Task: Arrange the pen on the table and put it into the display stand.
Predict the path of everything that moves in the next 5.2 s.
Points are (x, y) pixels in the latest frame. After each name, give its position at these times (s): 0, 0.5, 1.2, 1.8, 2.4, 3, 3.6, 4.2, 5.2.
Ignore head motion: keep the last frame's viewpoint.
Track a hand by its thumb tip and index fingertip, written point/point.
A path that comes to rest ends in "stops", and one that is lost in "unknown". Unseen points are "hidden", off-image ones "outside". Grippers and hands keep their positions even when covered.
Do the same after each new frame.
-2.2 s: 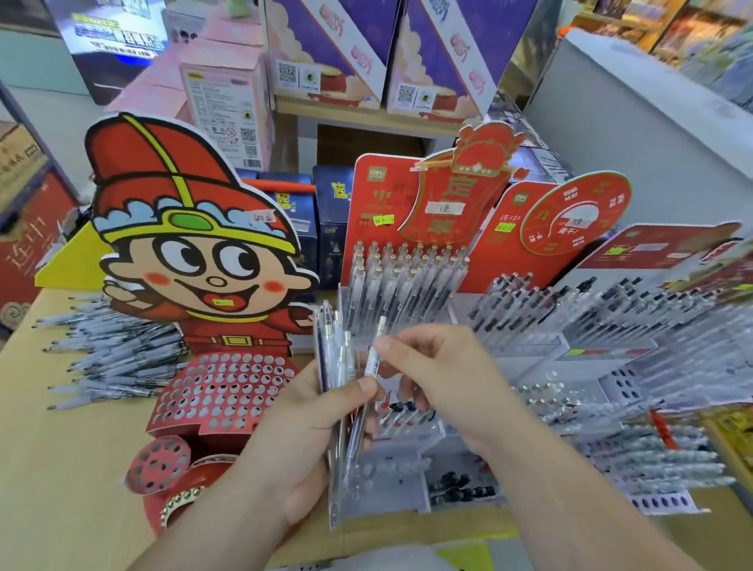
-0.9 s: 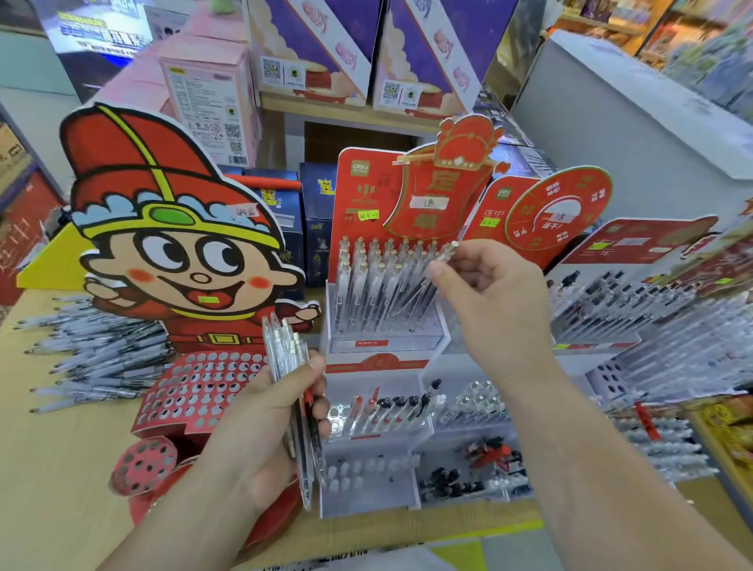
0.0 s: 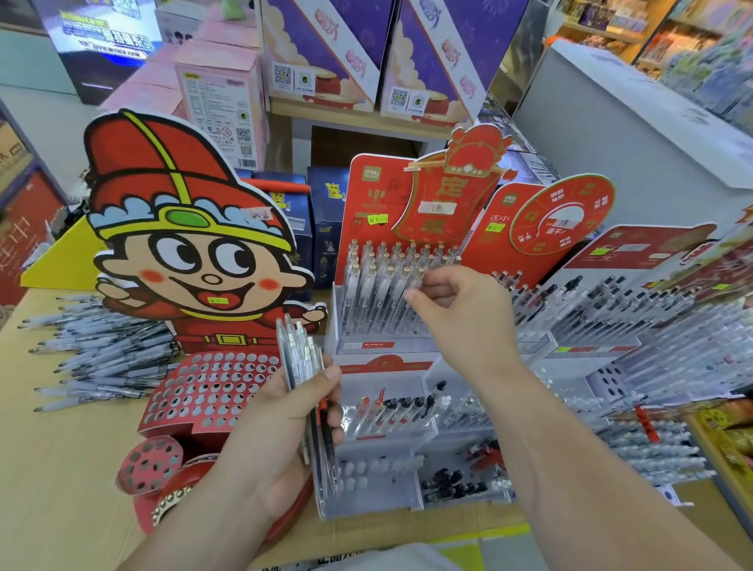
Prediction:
bunch of clear pens: (308, 400) (329, 369) (301, 394) (310, 398) (316, 397) (333, 411) (396, 405) (430, 397) (338, 387)
clear gold-topped pen: hidden (345, 373) (436, 301) (433, 289) (419, 299) hidden hidden hidden hidden
clear gold-topped pen: hidden hidden hidden hidden hidden (345, 425) (414, 428) (473, 371) (456, 284)
left hand: (344, 372)/(341, 357) (376, 393)/(370, 361) (325, 359)/(327, 364) (331, 376)/(336, 364) (335, 377)/(341, 369) (368, 386)/(363, 387) (428, 387)/(429, 376) (470, 390)/(464, 385) (363, 359)/(370, 346)
right hand: (411, 286)/(419, 282) (332, 370)/(358, 371) (471, 272)/(470, 263) (447, 263)/(448, 250) (429, 279)/(430, 263) (375, 347)/(369, 340) (417, 370)/(424, 376) (503, 321)/(490, 313) (463, 262)/(467, 250)

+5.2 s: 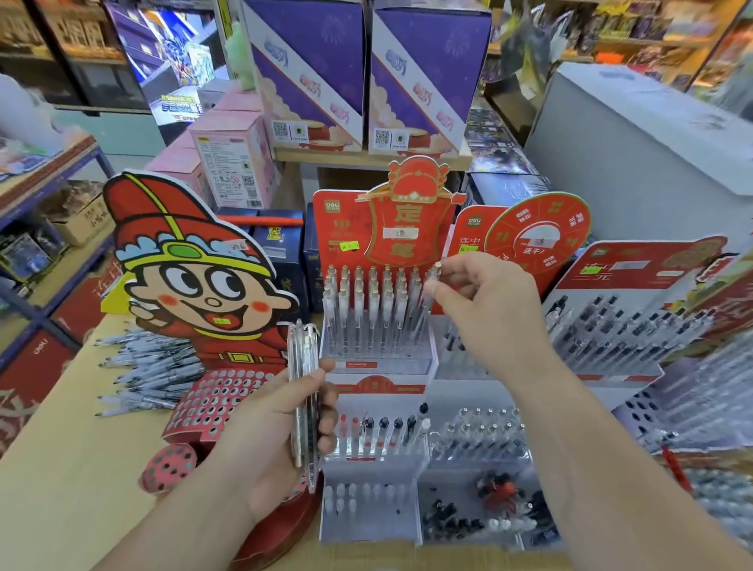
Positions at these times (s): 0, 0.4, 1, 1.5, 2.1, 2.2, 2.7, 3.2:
bunch of clear pens: (305, 398) (311, 399) (321, 405) (358, 404) (374, 400) (374, 400) (333, 397) (327, 398)
clear gold-topped pen: (424, 303) (415, 317) (417, 320) hidden hidden hidden hidden hidden
clear gold-topped pen: hidden hidden hidden (382, 385) (409, 386) (412, 382) (455, 300) (438, 306)
left hand: (328, 373)/(342, 362) (336, 374)/(347, 361) (350, 384)/(358, 366) (404, 401)/(390, 393) (408, 396)/(397, 401) (408, 392)/(399, 403) (349, 360)/(365, 386) (336, 356)/(359, 391)
right hand: (429, 281)/(434, 269) (413, 293)/(419, 287) (423, 294)/(431, 300) (387, 353)/(395, 358) (434, 351)/(425, 337) (440, 347)/(430, 341) (464, 278)/(470, 271) (439, 283)/(449, 278)

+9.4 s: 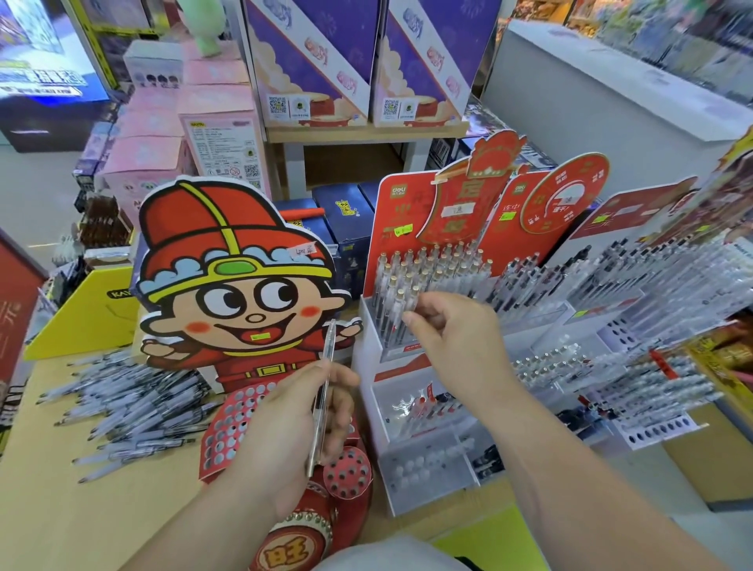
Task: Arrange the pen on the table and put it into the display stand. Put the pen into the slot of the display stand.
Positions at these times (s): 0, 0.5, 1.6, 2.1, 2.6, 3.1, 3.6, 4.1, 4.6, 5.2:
bunch of clear pens: hidden (377, 414) (405, 309) (397, 312) (394, 314) (396, 318) hidden hidden hidden hidden
clear gold-topped pen: hidden (396, 396) (484, 292) (437, 296) (417, 309) (422, 312) hidden hidden hidden hidden
right hand: (406, 312)/(413, 325) (392, 407)/(387, 383) (477, 300)/(482, 289) (433, 297)/(434, 285) (415, 315)/(415, 306) (432, 316)/(433, 306) (318, 439)/(318, 419) (99, 508)/(124, 480) (97, 489)/(138, 461) (153, 445)/(188, 450)

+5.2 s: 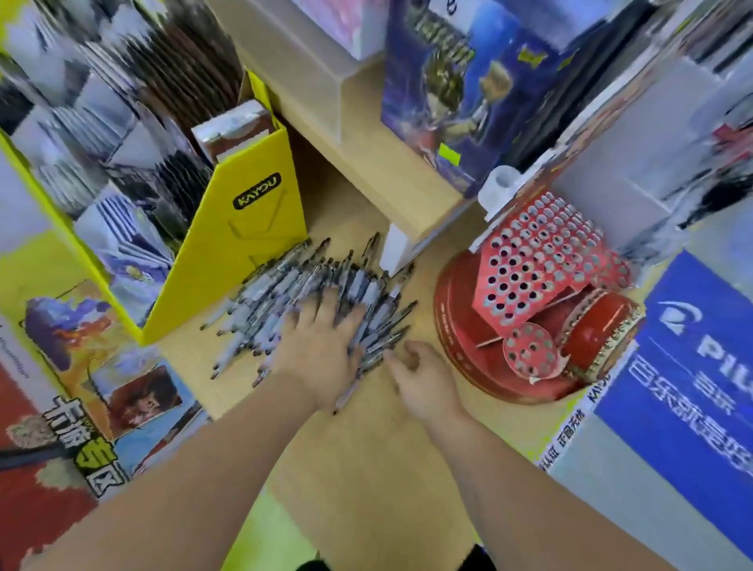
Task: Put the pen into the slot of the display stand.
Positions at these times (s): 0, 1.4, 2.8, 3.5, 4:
bunch of grey-grip black pens: (371, 330) (397, 349) (396, 371) (400, 386) (393, 388)
left hand: (362, 340)/(360, 298) (378, 358)/(373, 324) (379, 371)/(364, 370) (404, 365)/(371, 345) (402, 371)/(386, 370)
right hand: (386, 347)/(404, 339) (389, 361)/(417, 338) (401, 391)/(410, 365) (400, 385)/(411, 369) (399, 384)/(401, 373)

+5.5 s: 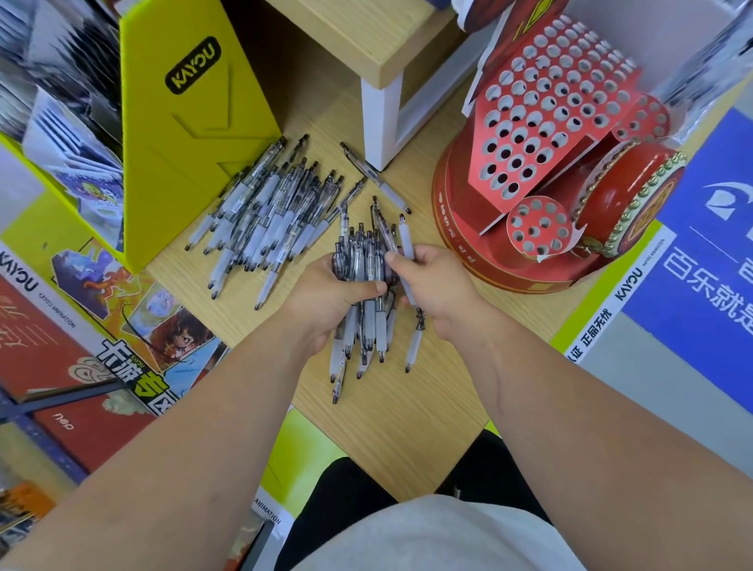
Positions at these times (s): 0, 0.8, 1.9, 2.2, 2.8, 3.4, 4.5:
bunch of grey-grip black pens: (362, 294) (319, 246) (352, 312) (379, 322) (491, 330) (574, 330) (473, 279)
grey-grip black pen: (407, 245) (430, 241) (395, 280) (431, 287) (630, 272) (720, 220) (597, 169)
left hand: (387, 289)/(375, 267) (340, 224)/(322, 214) (356, 300)/(358, 287) (399, 304)/(399, 297) (500, 282)/(511, 291) (574, 271)/(584, 272) (469, 232)/(471, 232)
right hand: (385, 252)/(388, 266) (405, 252)/(413, 259) (367, 299)/(369, 296) (399, 313)/(401, 313) (625, 257)/(578, 268) (752, 243)/outside (599, 157)/(590, 153)

